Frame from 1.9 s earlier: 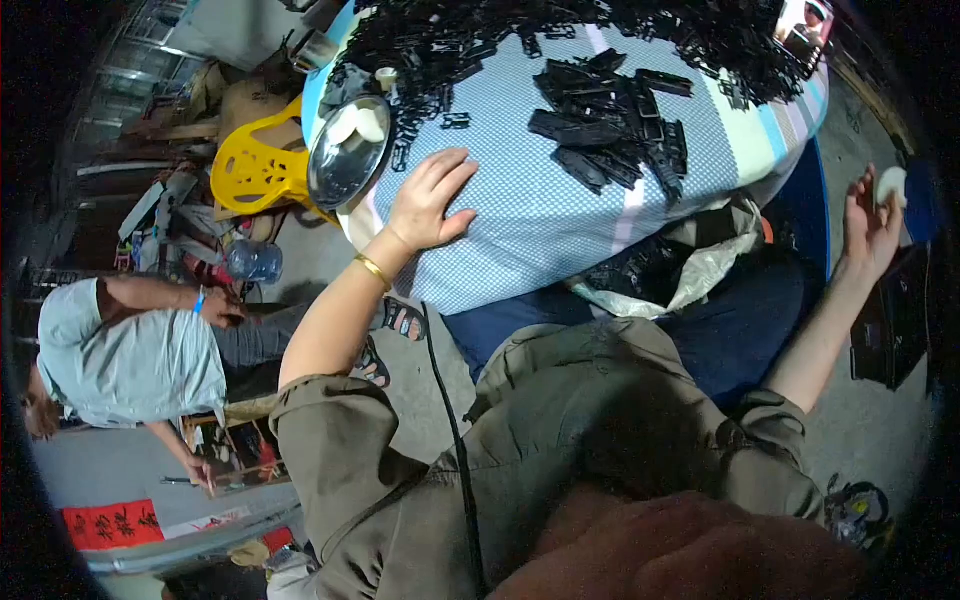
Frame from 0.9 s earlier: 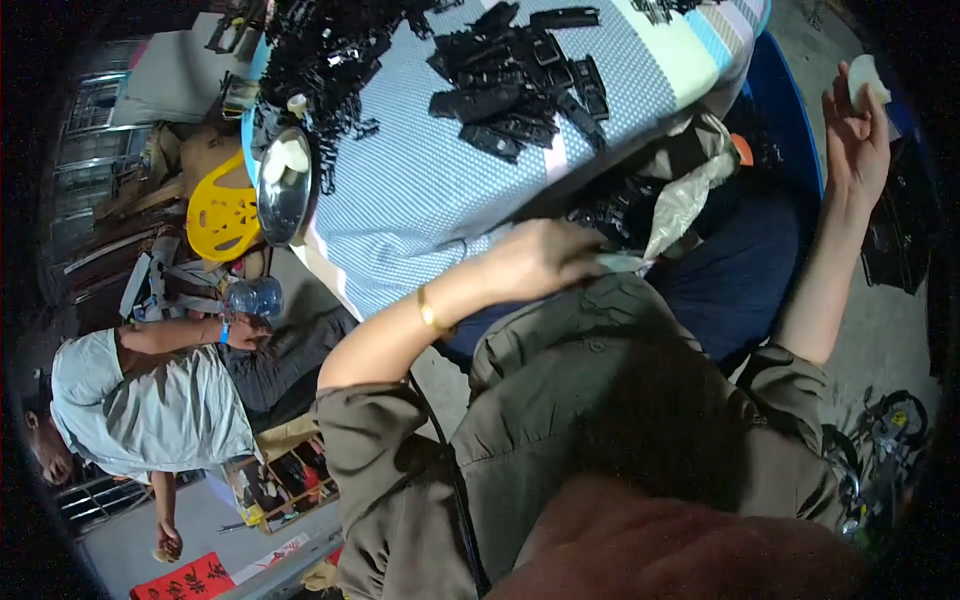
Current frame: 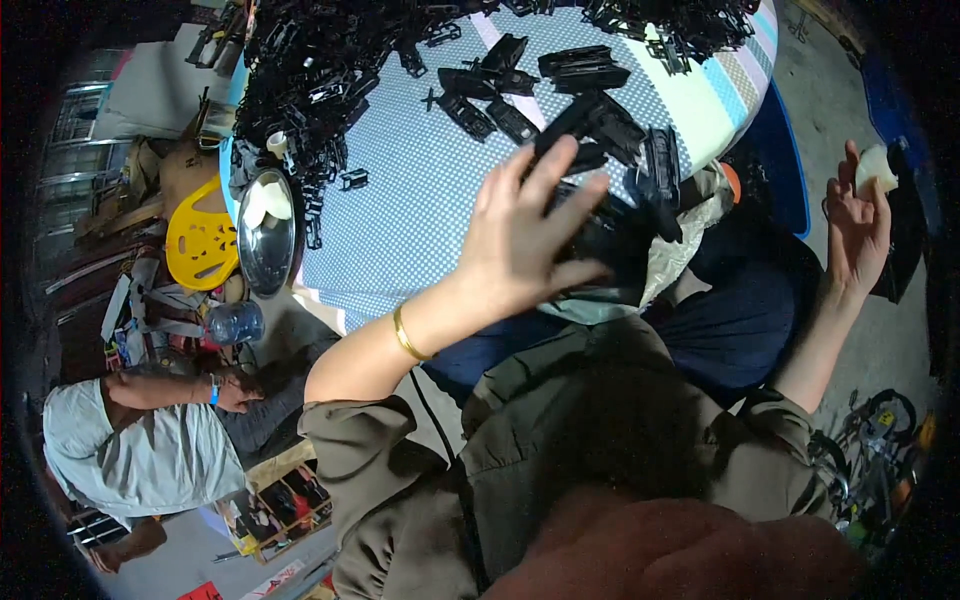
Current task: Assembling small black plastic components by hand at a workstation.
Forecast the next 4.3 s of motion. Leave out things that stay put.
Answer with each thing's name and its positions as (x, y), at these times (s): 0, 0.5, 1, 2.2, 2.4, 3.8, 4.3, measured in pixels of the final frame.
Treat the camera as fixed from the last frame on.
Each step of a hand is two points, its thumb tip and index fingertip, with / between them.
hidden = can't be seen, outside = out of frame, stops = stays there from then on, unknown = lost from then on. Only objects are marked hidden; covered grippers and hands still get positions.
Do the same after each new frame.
peeled white fruit slice: (874, 169) (870, 174) (694, 416) (695, 446) (715, 414) (768, 174) (781, 166)
white woven sack: (660, 258) (660, 258) (660, 258) (678, 244) (612, 275) stops
bunch of assembled black plastic pieces: (588, 138) (575, 143) (553, 131) (540, 98) (577, 121) (575, 193) (560, 156)
left hand: (590, 270)/(598, 186) (612, 300)/(636, 250) (688, 184)/(653, 85) (642, 317)/(645, 297) (566, 138)/(562, 91) (621, 302)/(643, 248) (609, 166)/(567, 103)
right hand: (873, 188)/(862, 153) (862, 188)/(861, 155) (720, 412)/(735, 379) (741, 450)/(722, 459) (725, 434)/(729, 419) (737, 176)/(781, 126) (752, 168)/(780, 121)

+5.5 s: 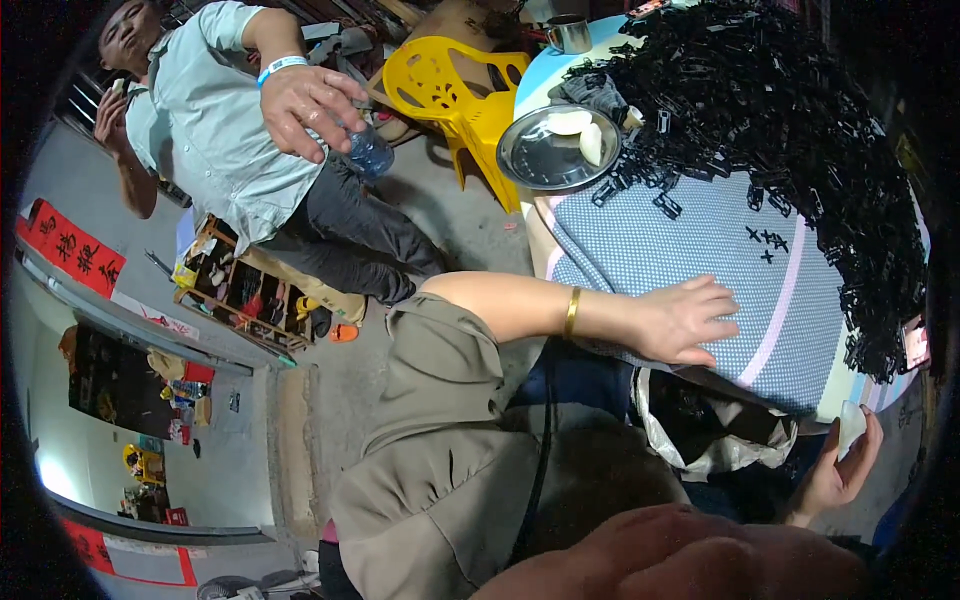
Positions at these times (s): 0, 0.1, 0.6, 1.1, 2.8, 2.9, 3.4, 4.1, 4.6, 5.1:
peeled white fruit slice: (850, 426) (850, 422) (831, 416) (834, 405) (827, 423) (827, 423) (832, 419) (808, 417) (808, 437) (809, 421)
bunch of small black cross-shaped pieces: (766, 242) (766, 242) (766, 242) (774, 245) hidden hidden hidden (536, 290) (591, 201) (488, 95)
left hand: (709, 367)/(732, 333) (706, 368)/(732, 330) (701, 374)/(724, 335) (766, 277)/(773, 226) (744, 281)/(724, 265) (745, 290)/(727, 264) (739, 253)/(718, 261) (541, 260)/(551, 265) (593, 165)/(604, 191) (492, 75)/(502, 85)
right hand: (840, 428)/(869, 415) (839, 425)/(867, 409) (822, 416)/(851, 405) (825, 409)/(856, 392) (816, 422)/(851, 407) (815, 421)/(850, 407) (819, 428)/(853, 407) (804, 422)/(832, 410) (803, 440)/(833, 428) (801, 423)/(830, 407)

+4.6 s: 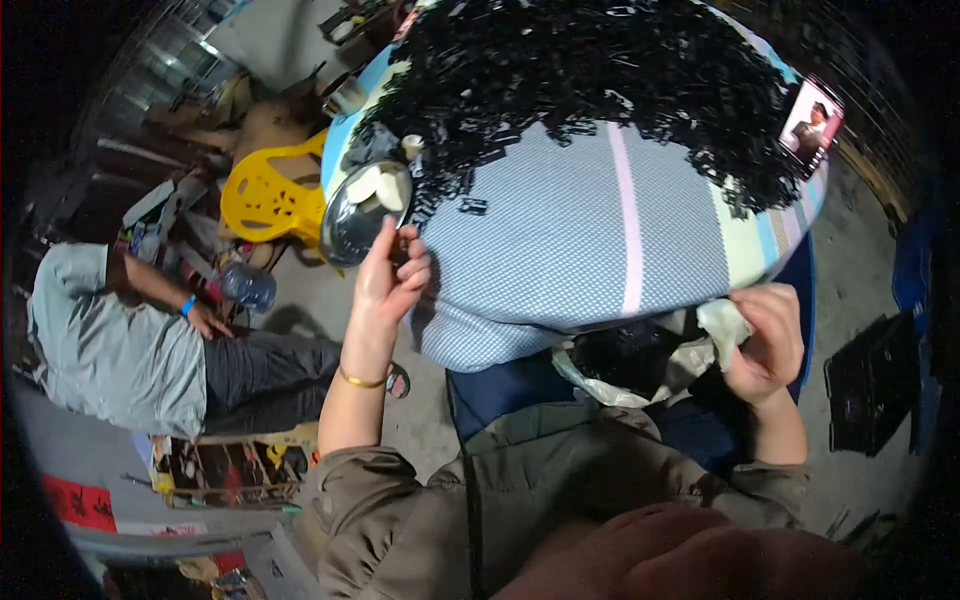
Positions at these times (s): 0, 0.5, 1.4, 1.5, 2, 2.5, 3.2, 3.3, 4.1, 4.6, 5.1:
peeled white fruit slice: (723, 325) (719, 306) (705, 295) (704, 300) (740, 305) (723, 299) (733, 337) (740, 357) (751, 314) hidden hidden
bunch of small black cross-shaped pieces: (401, 252) (294, 201) hidden hidden hidden hidden hidden hidden hidden hidden hidden
large heap of black plastic parts: (578, 63) (578, 63) (578, 63) (578, 63) (602, 75) (604, 79) (611, 86) (621, 87) (637, 92) (638, 78) (592, 62)
left hand: (387, 219)/(407, 235) (289, 182)/(300, 185) (424, 81)/(414, 80) (456, 63)/(445, 60) (529, 32)/(506, 24) (532, 53)/(512, 37) (563, 85)/(548, 84) (585, 88)/(568, 91) (633, 47)/(617, 32) (612, 72)/(601, 58) (631, 217)/(632, 166)
right hand: (721, 330)/(743, 301) (713, 312)/(733, 280) (702, 302)/(721, 270) (704, 305)/(723, 275) (732, 319)/(755, 282) (719, 307)/(740, 276) (745, 339)/(754, 316) (763, 363)/(772, 346) (783, 346)/(804, 318) (788, 334)/(801, 316) (746, 222)/(741, 201)

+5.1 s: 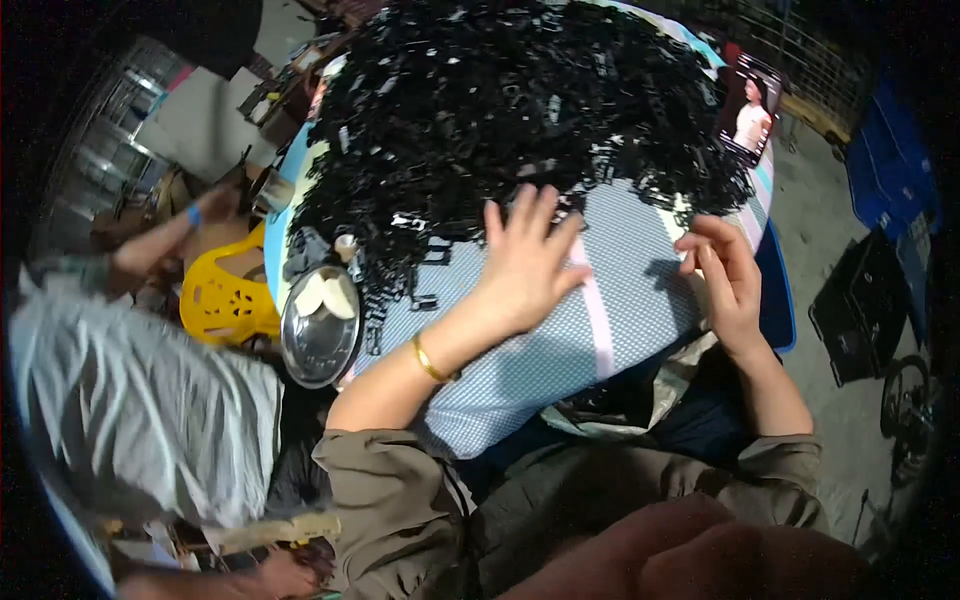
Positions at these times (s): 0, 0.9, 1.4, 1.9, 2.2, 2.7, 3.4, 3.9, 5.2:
large heap of black plastic parts: (502, 112) (473, 122) (448, 159) (447, 143) (442, 146) (456, 149) (424, 159) stops
small black plastic frame: hidden hidden hidden hidden hidden hidden (627, 215) (623, 243) (625, 271)
left hand: (581, 271)/(569, 216) (612, 348)/(615, 298) (605, 354)/(617, 321) (607, 359)/(620, 313) (595, 282)/(588, 255) (527, 237)/(512, 202) (514, 248)/(520, 226) (560, 240)/(555, 215) (508, 209)/(510, 186)
right hand: (701, 249)/(692, 227) outside (511, 4)/(528, 4) (480, 103)/(491, 94) (498, 76)/(500, 48) (636, 158)/(640, 144) (651, 249)/(633, 224) (649, 271)/(630, 254) (640, 274)/(631, 258)

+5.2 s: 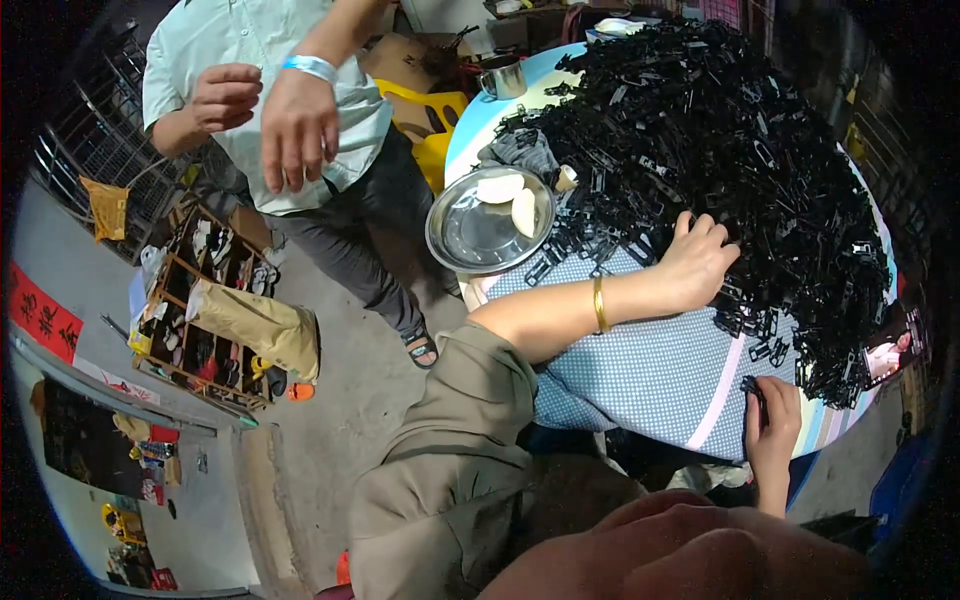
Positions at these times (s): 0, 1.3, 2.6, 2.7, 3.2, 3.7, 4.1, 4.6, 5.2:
left hand: (716, 270)/(730, 256) (719, 283)/(727, 266) (717, 300)/(721, 284) (714, 294)/(715, 284) (713, 252)/(726, 240) (714, 309)/(724, 300) (708, 306)/(713, 300) (735, 294)/(749, 276) (721, 342)/(726, 345)
right hand: (757, 398)/(763, 381) (756, 401)/(763, 382) (756, 407)/(763, 387) (757, 405)/(764, 386) (752, 406)/(761, 388) (750, 408)/(762, 395) (751, 405)/(764, 392) (749, 400)/(759, 384) (738, 403)/(752, 390)

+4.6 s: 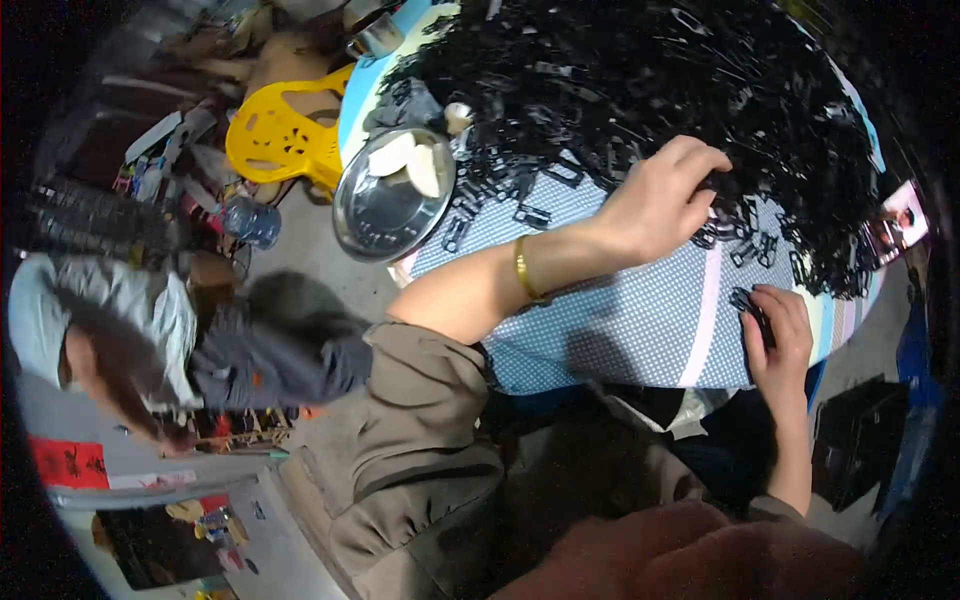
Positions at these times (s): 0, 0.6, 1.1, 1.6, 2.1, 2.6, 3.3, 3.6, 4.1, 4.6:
small black plastic frame: (742, 300) (739, 299) (763, 284) (729, 275) (727, 259) hidden hidden hidden hidden hidden
long black plastic body piece: hidden (709, 277) (731, 274) (720, 273) (719, 257) (731, 297) (733, 305) (737, 306) (735, 292) (735, 244)
left hand: (699, 195)/(712, 169) (697, 252)/(704, 253) (714, 260)/(722, 257) (717, 262)/(725, 261) (726, 266)/(735, 256) (726, 304)/(743, 299) (723, 309)/(740, 300) (726, 314)/(744, 308) (726, 299)/(743, 296) (709, 237)/(722, 224)
right hand: (746, 313)/(754, 293) (735, 318)/(748, 300) (767, 306)/(784, 295) (738, 303)/(747, 285) (733, 302)/(744, 273) (772, 245)/(776, 221) (689, 176)/(684, 153) (702, 172)/(699, 156) (735, 166)/(713, 123) (766, 235)/(769, 185)

